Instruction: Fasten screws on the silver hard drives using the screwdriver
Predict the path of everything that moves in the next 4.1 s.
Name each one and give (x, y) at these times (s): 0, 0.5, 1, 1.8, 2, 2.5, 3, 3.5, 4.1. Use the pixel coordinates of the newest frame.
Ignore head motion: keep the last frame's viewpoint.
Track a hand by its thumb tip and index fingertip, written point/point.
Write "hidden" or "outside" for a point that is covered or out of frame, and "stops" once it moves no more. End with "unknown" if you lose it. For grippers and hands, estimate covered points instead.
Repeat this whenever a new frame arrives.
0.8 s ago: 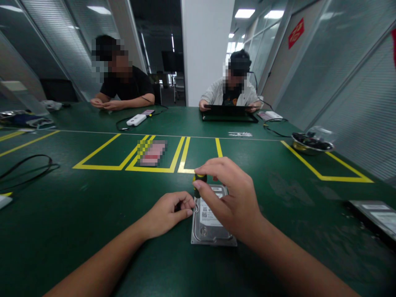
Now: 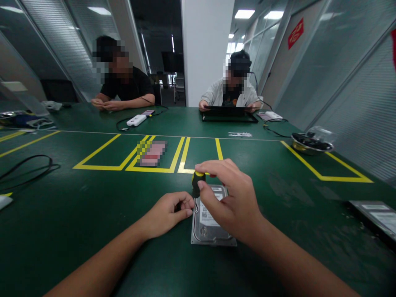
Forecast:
black and yellow screwdriver: (197, 185) (199, 182) (203, 182) (229, 178) hidden (260, 191) (276, 200) (277, 196) (281, 201)
right hand: (203, 183)/(194, 173) (198, 184)/(197, 176) (197, 186)/(195, 170) (213, 186)/(207, 166) (234, 210)/(221, 196) (270, 222)/(242, 216) (288, 227)/(267, 212) (280, 218)/(267, 201) (306, 217)/(298, 209)

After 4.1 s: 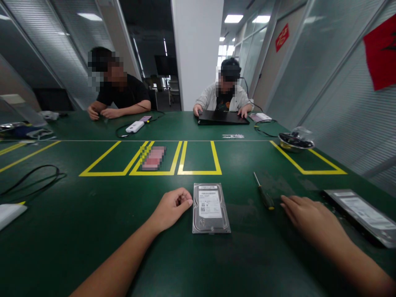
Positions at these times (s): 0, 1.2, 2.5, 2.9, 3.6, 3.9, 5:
left hand: (193, 200)/(191, 203) (193, 202)/(191, 204) (204, 210)/(208, 207) (219, 216)/(224, 212) (230, 205)/(232, 206) (225, 207)/(228, 206) (213, 195)/(215, 199)
right hand: (287, 205)/(282, 200) (336, 206)/(323, 205) (223, 208)/(221, 213) (222, 210)/(220, 217) (229, 203)/(228, 212) (229, 202)/(222, 210) (219, 238)/(217, 227)

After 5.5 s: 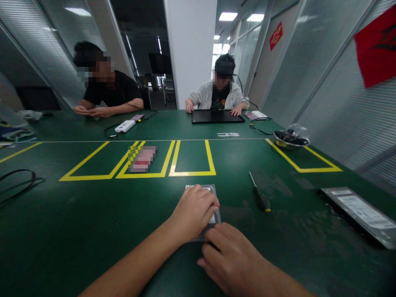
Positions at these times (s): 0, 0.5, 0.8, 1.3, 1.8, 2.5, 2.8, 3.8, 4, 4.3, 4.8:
black and yellow screwdriver: (260, 195) (260, 195) (260, 195) (260, 195) (260, 195) (260, 195) (260, 195) (257, 190) (257, 189) (257, 180) (252, 197)
left hand: (215, 206)/(216, 209) (218, 205)/(217, 210) (217, 204)/(217, 209) (215, 204)/(217, 211) (216, 205)/(217, 211) (215, 204)/(217, 210) (215, 206)/(216, 209) (212, 224)/(216, 219) stops
right hand: (204, 258)/(208, 260) (203, 265)/(209, 266) (204, 262)/(210, 265) (205, 259)/(211, 262) (206, 257)/(211, 262) (206, 255)/(211, 259) (207, 254)/(210, 257) (259, 198)/(261, 193) (261, 194)/(260, 191) (257, 178)/(261, 171) (258, 199)/(267, 179)

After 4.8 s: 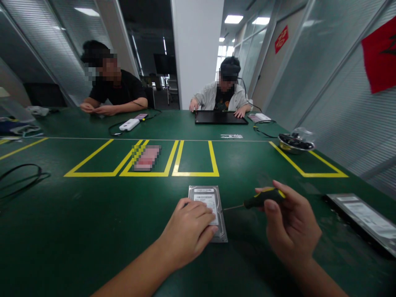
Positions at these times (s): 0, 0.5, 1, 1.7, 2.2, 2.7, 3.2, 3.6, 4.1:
black and yellow screwdriver: (259, 200) (253, 200) (252, 200) (251, 200) (242, 196) (228, 191) (225, 186) (228, 185) (228, 186)
right hand: (264, 203)/(274, 182) (259, 201)/(263, 184) (257, 201)/(261, 184) (257, 204)/(260, 185) (248, 195)/(245, 182) (232, 188)/(220, 178) (221, 179)/(216, 173) (224, 180)/(224, 172) (226, 183)/(223, 178)

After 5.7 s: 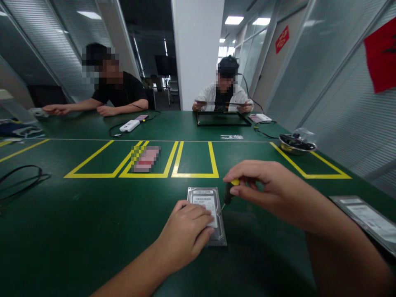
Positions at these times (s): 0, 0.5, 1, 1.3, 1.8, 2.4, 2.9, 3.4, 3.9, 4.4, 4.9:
right hand: (233, 188)/(226, 184) (223, 184)/(220, 179) (218, 184)/(230, 189) (229, 185)/(221, 179) (226, 184)/(220, 180) (226, 181)/(222, 174) (230, 184)/(225, 175) (237, 184)/(223, 174) (232, 180)/(225, 172) (234, 181)/(224, 172) (227, 182)/(220, 176)

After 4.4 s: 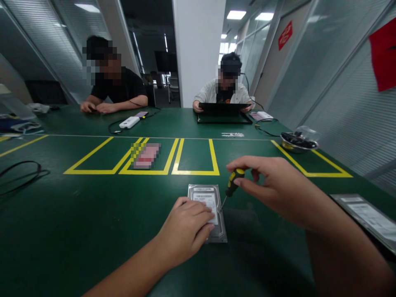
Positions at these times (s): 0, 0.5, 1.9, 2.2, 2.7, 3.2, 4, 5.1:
right hand: (236, 177)/(225, 169) (229, 179)/(221, 173) (223, 177)/(243, 190) (229, 174)/(241, 186) (243, 184)/(236, 182) (239, 178)/(233, 176) (236, 178)/(233, 178) (243, 181)/(231, 181)

